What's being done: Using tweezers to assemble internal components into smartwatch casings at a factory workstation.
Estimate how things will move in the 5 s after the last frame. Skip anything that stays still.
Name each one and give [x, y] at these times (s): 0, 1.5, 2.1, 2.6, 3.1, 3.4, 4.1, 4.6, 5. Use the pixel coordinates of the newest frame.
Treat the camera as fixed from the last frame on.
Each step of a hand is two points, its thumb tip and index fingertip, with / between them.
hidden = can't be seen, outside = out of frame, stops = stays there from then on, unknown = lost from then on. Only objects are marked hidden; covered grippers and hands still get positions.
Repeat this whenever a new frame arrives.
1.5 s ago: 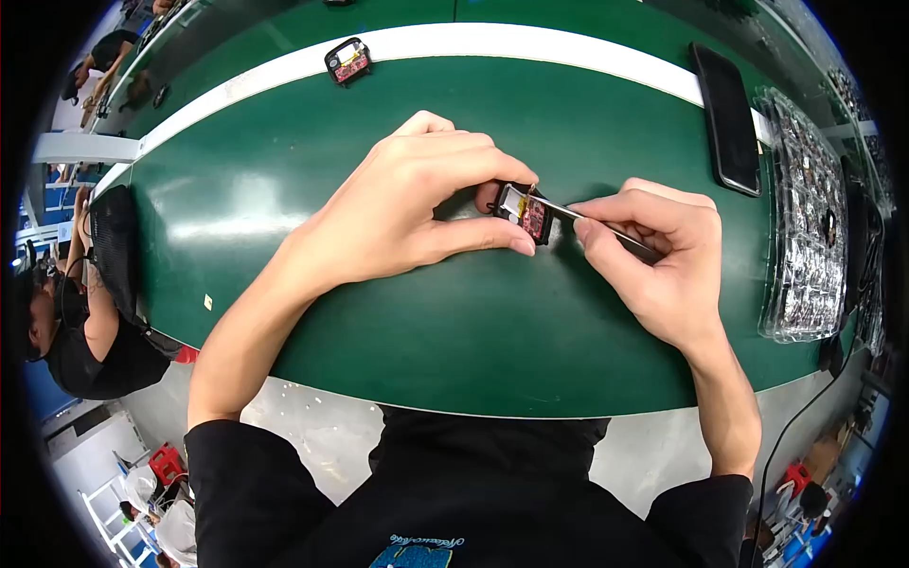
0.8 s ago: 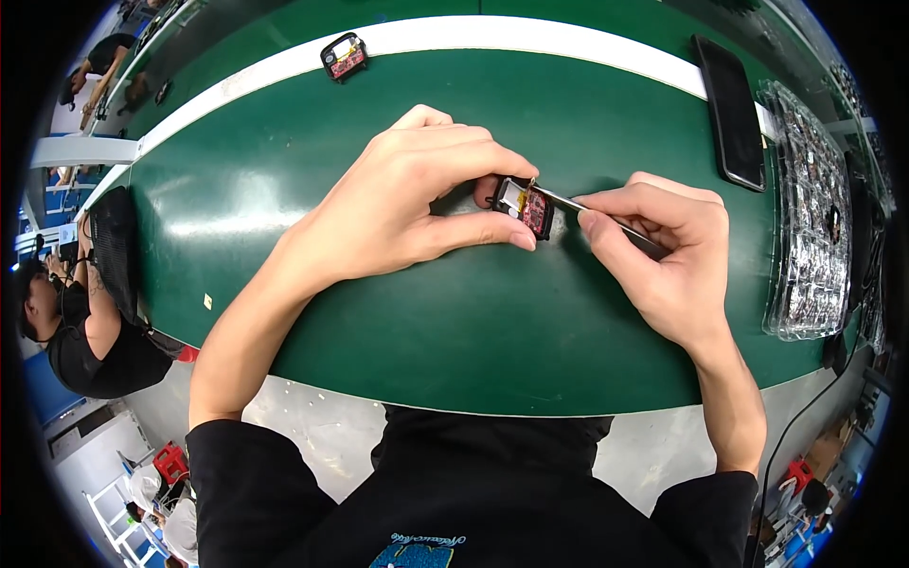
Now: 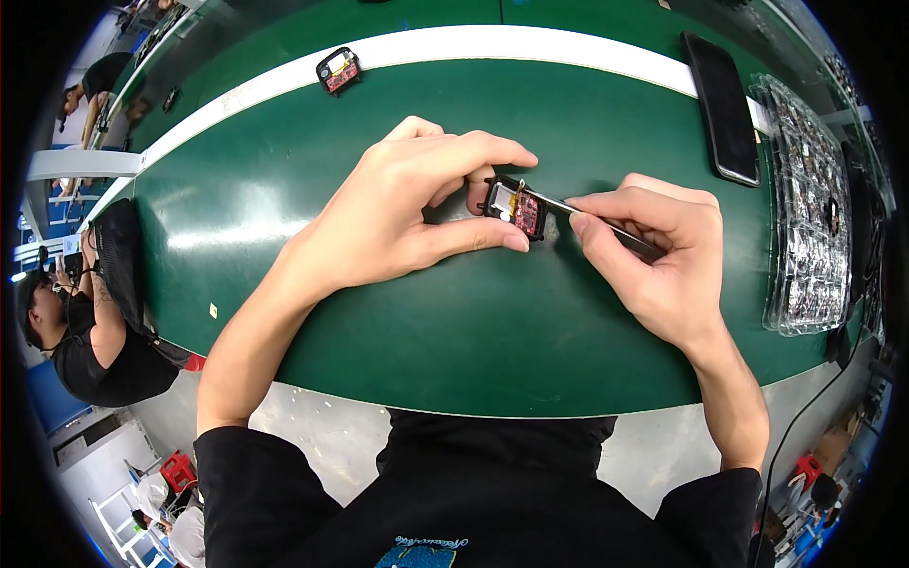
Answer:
metal tweezers: [589, 222] [585, 227] [583, 232] [582, 233] [574, 240] [603, 202] [551, 229] [714, 214] [857, 215]
black smartwatch casing with red circuit board: [514, 209] [504, 218] [504, 220] [502, 220] [504, 220] [505, 215] [502, 222] [675, 185] [848, 199]
left hand: [508, 250]/[525, 173] [487, 259]/[514, 194] [491, 265]/[508, 205] [490, 265]/[506, 203] [504, 259]/[503, 205] [493, 261]/[514, 189] [482, 263]/[510, 176] [511, 90]/[525, 40] [556, 13]/outside
right hand: [586, 225]/[579, 209] [584, 231]/[574, 209] [577, 232]/[567, 217] [576, 234]/[565, 219] [574, 242]/[567, 227] [599, 219]/[594, 198] [517, 259]/[522, 196] [667, 222]/[708, 176] [845, 208]/[853, 213]

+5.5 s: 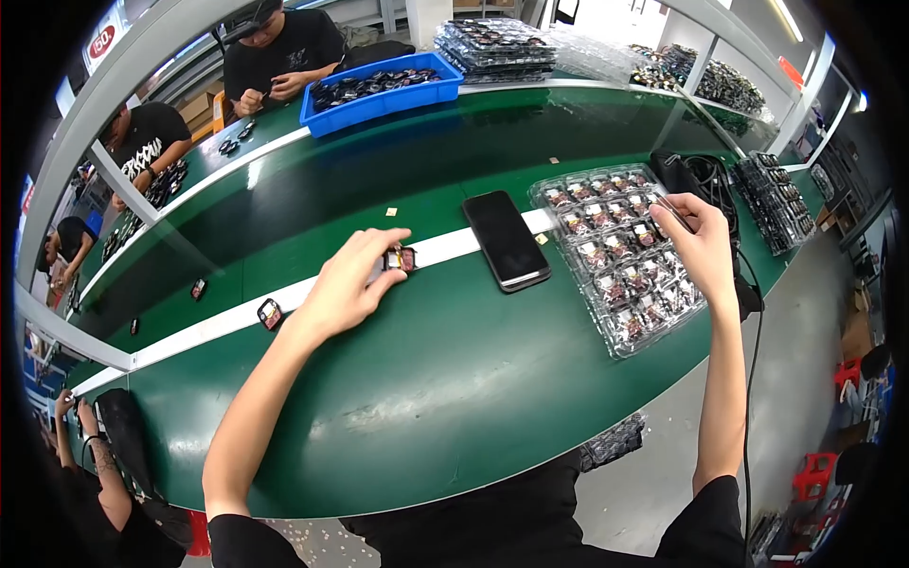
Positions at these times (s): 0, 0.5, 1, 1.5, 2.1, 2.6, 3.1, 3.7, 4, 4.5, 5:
metal tweezers: [673, 213] [426, 323] [433, 356] [428, 356] stops
black smartwatch casing with red circuit board: [399, 260] [398, 359] [404, 367] [405, 369] [403, 363] [398, 372] stops
left hand: [398, 279]/[405, 236] [388, 379]/[381, 327] [391, 393]/[389, 345] [389, 394]/[387, 345] [387, 387]/[380, 346] [380, 400]/[380, 351] [382, 402]/[385, 356] stops
right hand: [654, 210]/[658, 206] [420, 330]/[411, 318] [429, 360]/[421, 352] [425, 358]/[418, 352] [427, 357]/[410, 344] [423, 360]/[413, 352] stops

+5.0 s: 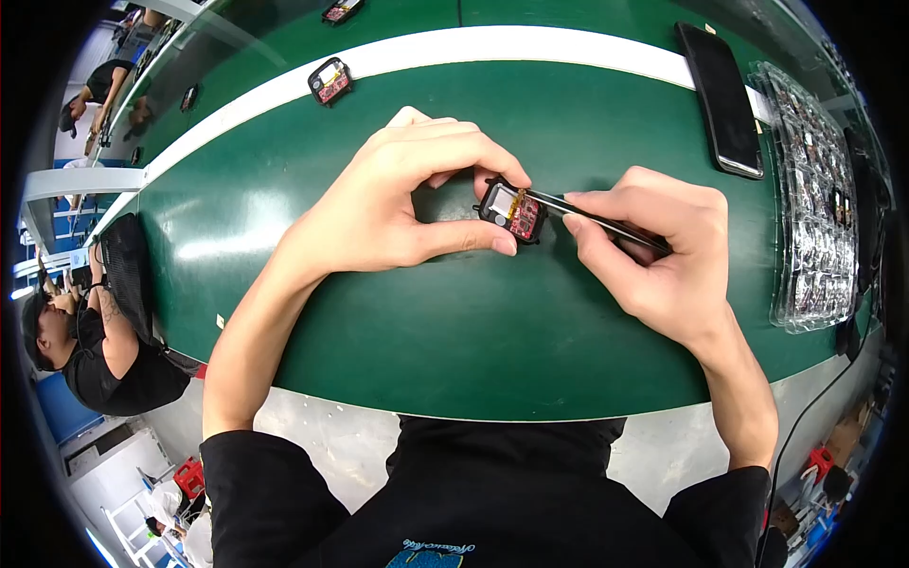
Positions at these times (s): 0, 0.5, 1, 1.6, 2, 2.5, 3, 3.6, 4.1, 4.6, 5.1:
metal tweezers: [592, 220] [593, 199] [555, 208] [855, 143] [854, 150] [660, 124] [605, 181] [598, 213] [601, 210] [591, 207] [596, 214]
black smartwatch casing with red circuit board: [513, 212] [523, 205] [534, 224] [842, 132] hidden hidden hidden hidden hidden hidden hidden
black smartwatch casing with red circuit board: [341, 9] [341, 9] [341, 9] outside [468, 1] [561, 205] [528, 216] [528, 201] [532, 202] [528, 206] [520, 210]
left hand: [495, 255]/[522, 191] [507, 249]/[528, 177] [484, 247]/[533, 182] [401, 24]/outside [440, 32]/outside [523, 239]/[533, 165] [518, 262]/[537, 186] [510, 249]/[536, 177] [511, 240]/[528, 169] [510, 235]/[527, 171] [491, 244]/[528, 177]
right hand: [587, 220]/[579, 201] [568, 211]/[569, 180] [537, 252]/[558, 197] [836, 134]/[844, 145] [842, 136]/[845, 151] [661, 131]/[637, 113] [603, 194]/[592, 175] [589, 214]/[587, 206] [592, 213]/[590, 196] [588, 211]/[583, 190] [590, 215]/[584, 198]

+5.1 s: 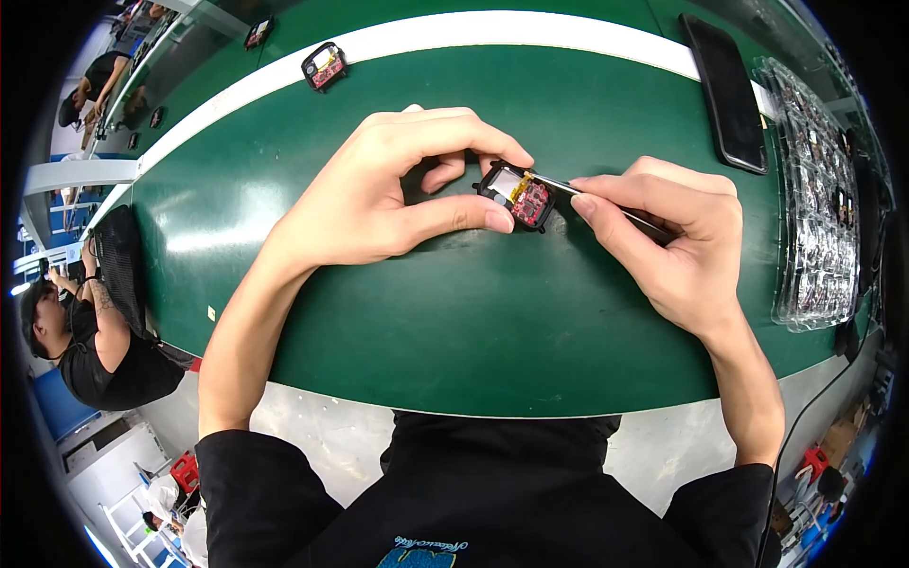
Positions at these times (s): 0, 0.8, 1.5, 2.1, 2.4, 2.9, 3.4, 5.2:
metal tweezers: [596, 203] [591, 209] [594, 211] [595, 214] [592, 209] [593, 203] [595, 212] [589, 223]
black smartwatch casing with red circuit board: [517, 195] [518, 201] [518, 203] [520, 202] [515, 198] [516, 199] [520, 199] [510, 215]
left hand: [487, 233]/[525, 164] [492, 236]/[521, 169] [493, 244]/[520, 175] [495, 241]/[526, 174] [492, 239]/[522, 169] [492, 239]/[525, 168] [498, 240]/[523, 168] [489, 250]/[517, 192]
right hand: [590, 204]/[584, 186] [584, 209]/[578, 195] [590, 212]/[584, 197] [587, 215]/[586, 202] [587, 206]/[581, 195] [584, 201]/[582, 191] [588, 215]/[589, 195] [583, 222]/[576, 212]

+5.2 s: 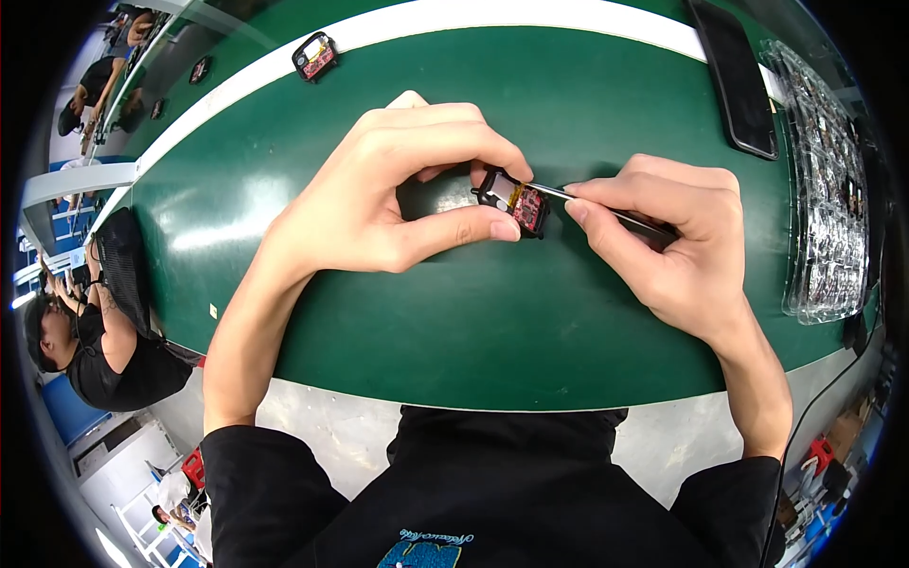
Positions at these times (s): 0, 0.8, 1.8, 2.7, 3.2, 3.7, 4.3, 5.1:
metal tweezers: [594, 209] [596, 213] [575, 203] hidden [690, 130] [615, 192] [601, 189] [589, 182]
black smartwatch casing with red circuit board: [511, 202] [514, 201] [550, 193] hidden hidden hidden hidden hidden
black smartwatch casing with red circuit board: [279, 11] [279, 11] [279, 11] outside [560, 185] [520, 160] [523, 166] [522, 158]
left hand: [491, 238]/[518, 178] [493, 240]/[522, 174] [475, 227]/[520, 151] outside [518, 226]/[532, 142] [506, 220]/[532, 142] [509, 227]/[531, 147] [507, 223]/[523, 141]
right hand: [588, 208]/[581, 197] [589, 209]/[585, 199] [558, 230]/[570, 166] [865, 156]/[866, 160] [684, 136]/[658, 105] [598, 196]/[591, 179] [595, 193]/[587, 176] [596, 190]/[584, 159]

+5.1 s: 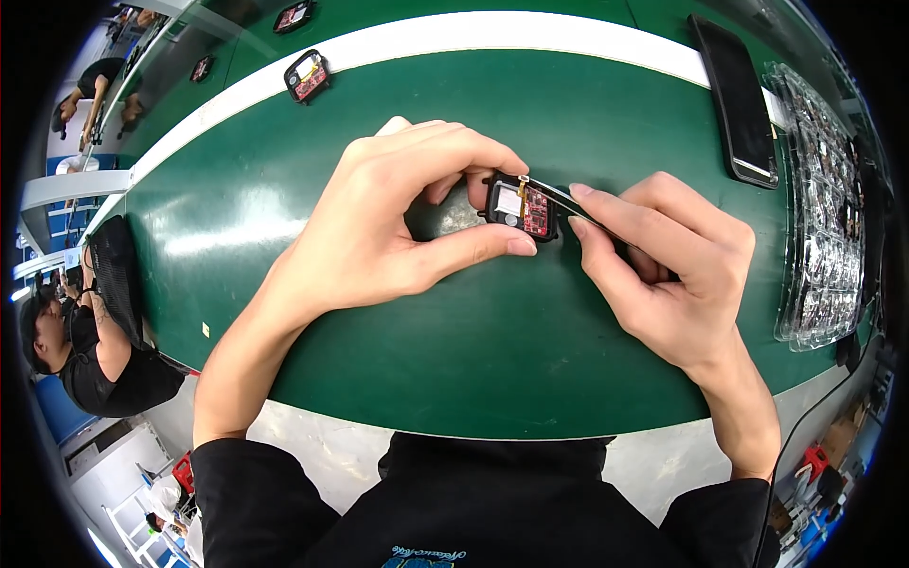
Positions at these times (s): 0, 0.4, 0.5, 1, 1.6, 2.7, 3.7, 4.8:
metal tweezers: [587, 216] [582, 214] [597, 215] [579, 221] [592, 223] [591, 229] [600, 231] [563, 233]
black smartwatch casing with red circuit board: [520, 207] [514, 212] [511, 217] [514, 214] [510, 224] [507, 231] [514, 233] [619, 262]
left hand: [502, 255]/[520, 172] [494, 258]/[512, 176] [488, 263]/[508, 179] [493, 260]/[510, 179] [483, 271]/[512, 183] [492, 268]/[519, 193] [490, 266]/[517, 195] [471, 240]/[512, 160]
right hand: [593, 223]/[582, 194] [590, 222]/[577, 193] [591, 226]/[580, 196] [586, 226]/[572, 196] [587, 231]/[577, 206] [583, 234]/[573, 214] [595, 230]/[588, 216] [560, 254]/[586, 215]

